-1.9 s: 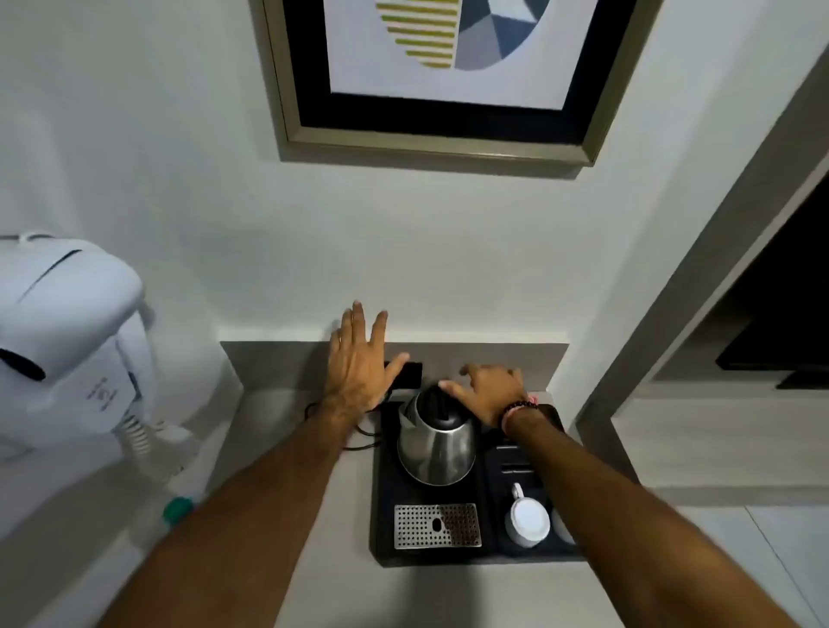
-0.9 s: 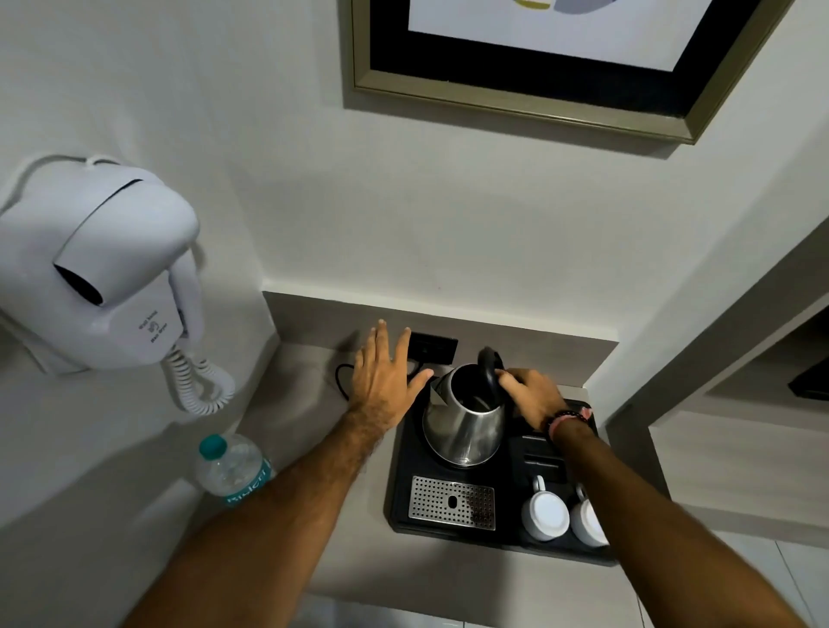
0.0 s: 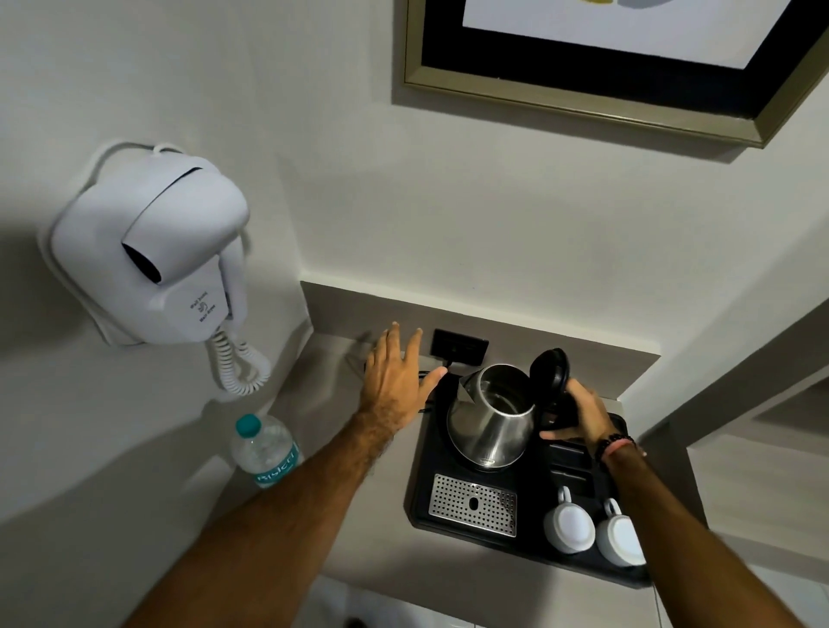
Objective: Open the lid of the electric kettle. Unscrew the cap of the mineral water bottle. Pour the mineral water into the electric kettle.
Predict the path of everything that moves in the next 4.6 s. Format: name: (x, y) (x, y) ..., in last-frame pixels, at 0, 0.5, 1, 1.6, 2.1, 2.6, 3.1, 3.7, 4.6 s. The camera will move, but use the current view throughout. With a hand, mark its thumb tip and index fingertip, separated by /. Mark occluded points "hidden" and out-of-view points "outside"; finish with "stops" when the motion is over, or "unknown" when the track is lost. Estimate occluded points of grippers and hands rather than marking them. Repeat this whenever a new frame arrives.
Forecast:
stainless steel electric kettle: (494, 416) (417, 395) (361, 421) stops
clear water bottle with teal label: (268, 453) (268, 453) (268, 453) (265, 457) (264, 460) (256, 447) (256, 447) (286, 424) (292, 435)
teal bottle cap: (247, 425) (247, 425) (247, 425) (253, 424) (251, 427) (301, 459) (338, 497) stops
left hand: (441, 366)/(412, 330) (366, 361)/(346, 334) (305, 412)/(303, 386) (254, 434)/(244, 414) (266, 431)/(244, 418) (307, 462)/(290, 457) (324, 509)/(275, 512) (320, 448)/(291, 418) (294, 457)/(278, 413)
right hand: (550, 380)/(539, 390) (463, 353)/(452, 370) (384, 384)/(387, 399) (390, 383)/(402, 370) (389, 383)/(411, 352) (387, 383)/(411, 348) (390, 384)/(419, 346) (388, 383)/(420, 349) (388, 383)/(425, 350)

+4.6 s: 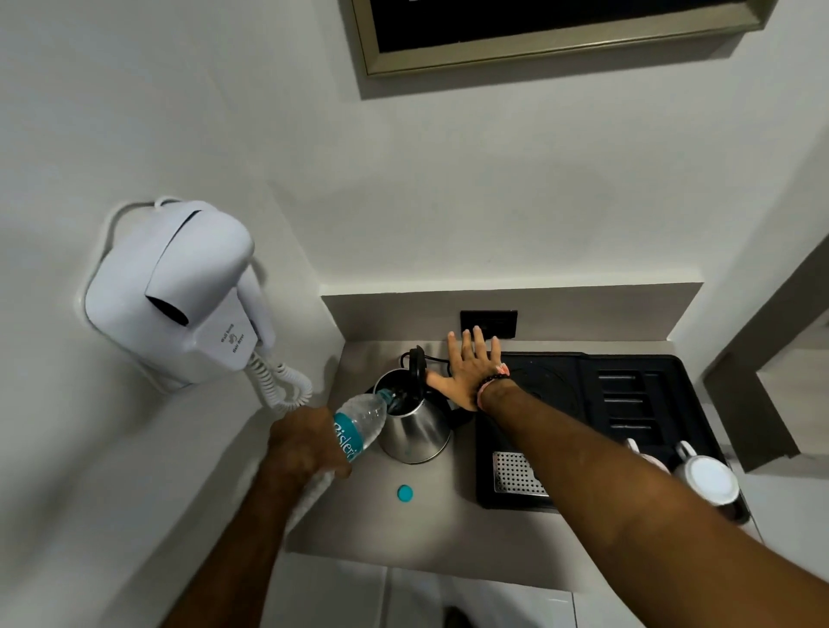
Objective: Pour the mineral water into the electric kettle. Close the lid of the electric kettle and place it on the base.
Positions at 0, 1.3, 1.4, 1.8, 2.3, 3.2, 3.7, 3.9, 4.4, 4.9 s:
clear water bottle with teal label: (342, 440) (347, 453) (349, 452) (333, 451) stops
teal bottle cap: (404, 493) (404, 493) (404, 493) (404, 493) (404, 493) (383, 450) (308, 427) (307, 425) (304, 428) (301, 431)
left hand: (351, 462)/(327, 424) (365, 483)/(341, 451) (367, 481)/(341, 451) (370, 450)/(326, 435) (370, 497)/(337, 503) (390, 455)/(382, 441) (313, 431)/(302, 422) (319, 432)/(305, 430) (308, 435)/(299, 427) (361, 397)/(352, 378)
right hand: (424, 373)/(454, 333) (425, 374)/(454, 339) (425, 375)/(455, 339) (427, 376)/(454, 343) (426, 376)/(453, 346) (423, 377)/(452, 352) (423, 377)/(453, 350) (421, 376)/(451, 351) (421, 375)/(449, 350) (391, 380)/(430, 348)

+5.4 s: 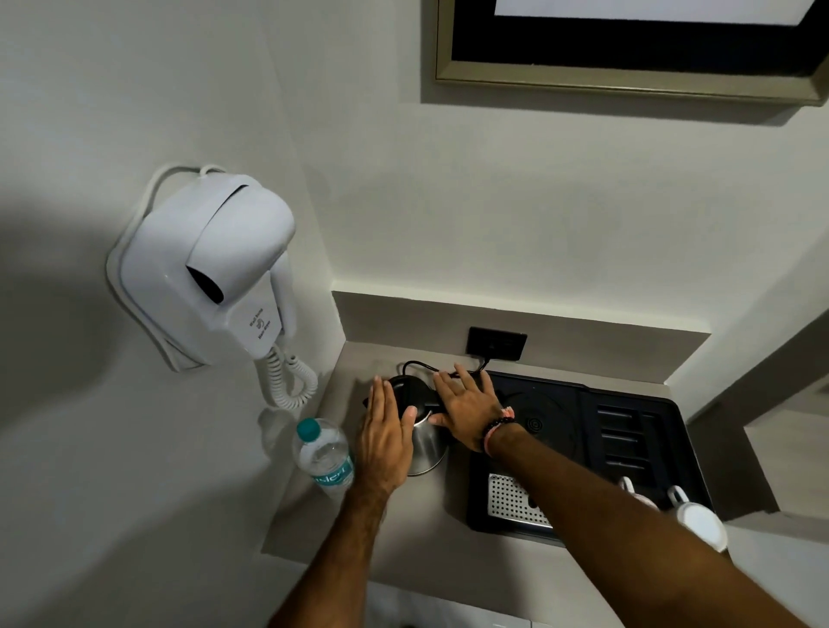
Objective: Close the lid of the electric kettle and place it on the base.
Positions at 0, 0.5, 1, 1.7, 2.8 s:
stainless steel electric kettle: (416, 425) (413, 424) (413, 423) (506, 382) (556, 413)
left hand: (409, 408)/(383, 381) (387, 384)/(352, 384) (375, 378)/(375, 392) (488, 330)/(471, 344) (536, 370)/(513, 371)
right hand: (429, 414)/(436, 372) (445, 416)/(453, 383) (445, 414)/(457, 402) (548, 371)/(559, 364) (604, 404)/(617, 364)

